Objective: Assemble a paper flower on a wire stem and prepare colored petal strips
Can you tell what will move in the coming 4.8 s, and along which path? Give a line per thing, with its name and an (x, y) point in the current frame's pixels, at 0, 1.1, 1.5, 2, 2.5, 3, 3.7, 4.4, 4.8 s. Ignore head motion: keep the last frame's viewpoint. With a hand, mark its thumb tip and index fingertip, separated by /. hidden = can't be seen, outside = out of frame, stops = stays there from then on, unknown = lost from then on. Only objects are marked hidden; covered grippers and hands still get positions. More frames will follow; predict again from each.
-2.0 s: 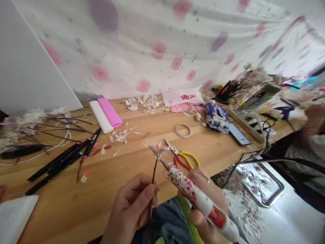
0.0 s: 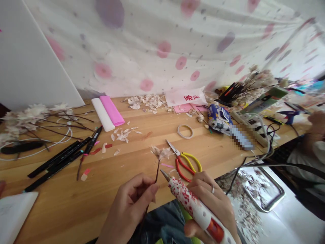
pale paper flower on a wire stem: (160, 157) (139, 145) (137, 147) (125, 151) (117, 158) (116, 158) (127, 157) (142, 153) (146, 156)
white hot glue gun with red pattern: (197, 209) (212, 149) stops
small pink paper strip: (167, 166) (167, 166) (163, 164) (158, 163) (142, 170) (126, 193) (126, 179) (138, 159) (141, 162)
left hand: (159, 183)/(155, 196) (138, 165)/(137, 175) (139, 167)/(138, 178) (125, 172)/(128, 183) (119, 180)/(124, 178) (122, 175)/(124, 175) (129, 170)/(130, 178) (140, 171)/(136, 167) (143, 178)/(139, 167)
right hand: (181, 235)/(183, 201) (198, 165)/(202, 166) (167, 162)/(169, 165) (162, 164)/(166, 165) (150, 170)/(148, 172) (141, 189)/(137, 195) (148, 178)/(150, 176) (147, 162)/(156, 160) (149, 165)/(159, 163)

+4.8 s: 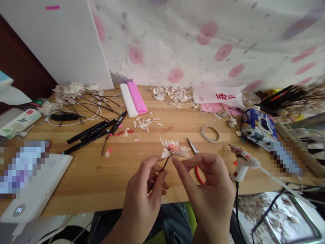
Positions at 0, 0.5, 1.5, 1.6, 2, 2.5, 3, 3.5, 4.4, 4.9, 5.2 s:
small pink paper strip: (173, 157) (176, 166) (177, 169) (177, 167) (179, 165) (179, 172) (185, 171) (186, 168) (178, 167) (175, 164) (174, 163)
left hand: (166, 173)/(163, 160) (168, 177)/(171, 163) (169, 181)/(168, 163) (166, 181)/(169, 163) (163, 177)/(168, 159) (165, 175)/(167, 169) (173, 177)/(170, 167) (174, 177)/(169, 168) (168, 176)/(160, 169) (166, 174)/(159, 167) (164, 174)/(157, 167)
right hand: (176, 162)/(190, 163) (181, 166)/(192, 169) (185, 166)/(192, 165) (183, 164)/(191, 164) (182, 166)/(191, 168) (173, 178)/(180, 187) (175, 181)/(180, 190) (176, 181)/(182, 186) (176, 177)/(188, 184) (174, 175)/(185, 187) (173, 175)/(183, 185)

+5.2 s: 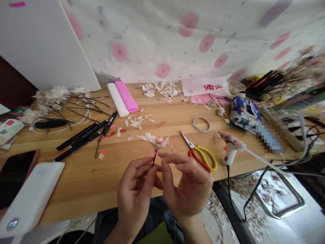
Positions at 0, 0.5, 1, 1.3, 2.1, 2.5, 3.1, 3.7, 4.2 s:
pale paper flower on a wire stem: (156, 144) (155, 144) (153, 142) (155, 143) (153, 143) (152, 143) (152, 146) stops
small pink paper strip: (157, 152) (158, 154) (159, 151) (159, 154) (155, 150) (156, 151) (155, 155) (154, 160) (153, 160)
left hand: (156, 166)/(149, 161) (154, 163)/(152, 159) (150, 163)/(148, 157) (150, 164)/(149, 160) (154, 160)/(154, 159) (156, 161)/(157, 162) (155, 162)/(153, 162) (157, 165)/(150, 166) (155, 164)/(150, 166)
right hand: (164, 166)/(172, 172) (167, 165)/(183, 168) (171, 157)/(186, 165) (163, 157)/(167, 158) (163, 152)/(160, 154) (163, 149)/(160, 154) (162, 156)/(161, 160) (160, 167)/(159, 168) (160, 166)/(160, 167)

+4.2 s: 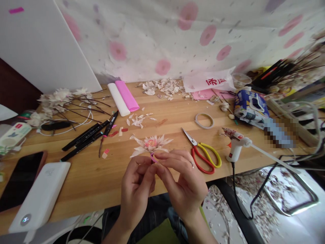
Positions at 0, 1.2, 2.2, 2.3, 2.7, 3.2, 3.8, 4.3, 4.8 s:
pale paper flower on a wire stem: (151, 146) (150, 146) (149, 142) (148, 142) (147, 142) (148, 142) (147, 143) (146, 143) (142, 139)
small pink paper strip: (153, 159) (149, 161) (145, 157) (144, 157) (144, 153) (146, 155) (144, 157) (143, 158) (139, 155)
left hand: (155, 162)/(151, 165) (149, 167)/(150, 162) (143, 163)/(142, 157) (143, 162)/(142, 157) (144, 160)/(141, 155) (144, 162)/(142, 157) (142, 163)/(141, 158) (141, 163)/(139, 158) (138, 161)/(140, 157)
right hand: (160, 165)/(159, 165) (157, 166)/(149, 165) (153, 163)/(144, 161) (152, 163)/(144, 159) (155, 161)/(148, 159) (156, 162)/(150, 160) (151, 165)/(145, 165) (150, 167)/(142, 164) (146, 163)/(137, 159)

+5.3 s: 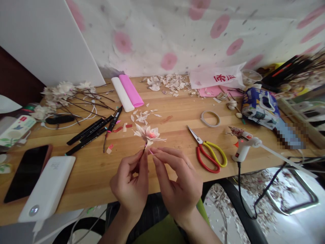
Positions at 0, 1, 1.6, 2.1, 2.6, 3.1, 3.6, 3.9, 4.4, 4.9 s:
pale paper flower on a wire stem: (148, 136) (150, 140) (149, 139) (157, 143) (158, 145) (157, 147) (157, 145) (157, 144) (155, 146) (154, 147)
small pink paper strip: (151, 152) (155, 148) (141, 150) hidden hidden hidden (156, 155) (156, 155) (155, 155) (154, 157)
left hand: (146, 155)/(143, 153) (151, 155)/(154, 160) (147, 154)/(153, 161) (149, 158)/(157, 164) (154, 156)/(158, 171) (155, 157)/(158, 168) (152, 159)/(158, 169) (149, 156)/(160, 168) (153, 156)/(159, 168) (156, 159)/(156, 166)
right hand: (158, 159)/(153, 155) (163, 148)/(162, 152) (168, 149)/(166, 153) (162, 152)/(161, 155) (163, 152)/(162, 154) (163, 152)/(162, 152) (159, 152)/(159, 155) (157, 152)/(157, 152) (157, 154)/(157, 156) (155, 156)/(158, 158)

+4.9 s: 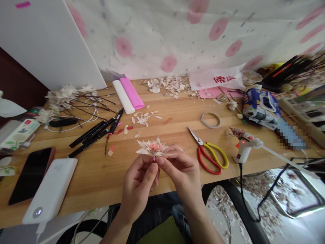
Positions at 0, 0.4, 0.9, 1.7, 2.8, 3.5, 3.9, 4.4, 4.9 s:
pale paper flower on a wire stem: (154, 149) (158, 149) (132, 141) (148, 142) (140, 143) (131, 143) (116, 134) (138, 143) (144, 146)
small pink paper strip: (154, 159) (158, 158) (135, 150) (147, 150) (139, 150) (131, 152) (118, 141) (137, 151) (141, 155)
left hand: (157, 161)/(157, 167) (157, 163)/(158, 162) (134, 156)/(134, 155) (147, 153)/(149, 154) (138, 154)/(139, 154) (134, 155)/(131, 154) (123, 145)/(120, 146) (140, 153)/(139, 159) (146, 156)/(145, 158)
right hand: (156, 158)/(158, 160) (161, 159)/(163, 161) (175, 148)/(173, 146) (172, 157)/(167, 138) (147, 161)/(152, 159) (151, 168)/(149, 156) (174, 159)/(174, 150) (161, 173)/(164, 157) (160, 175)/(163, 163)

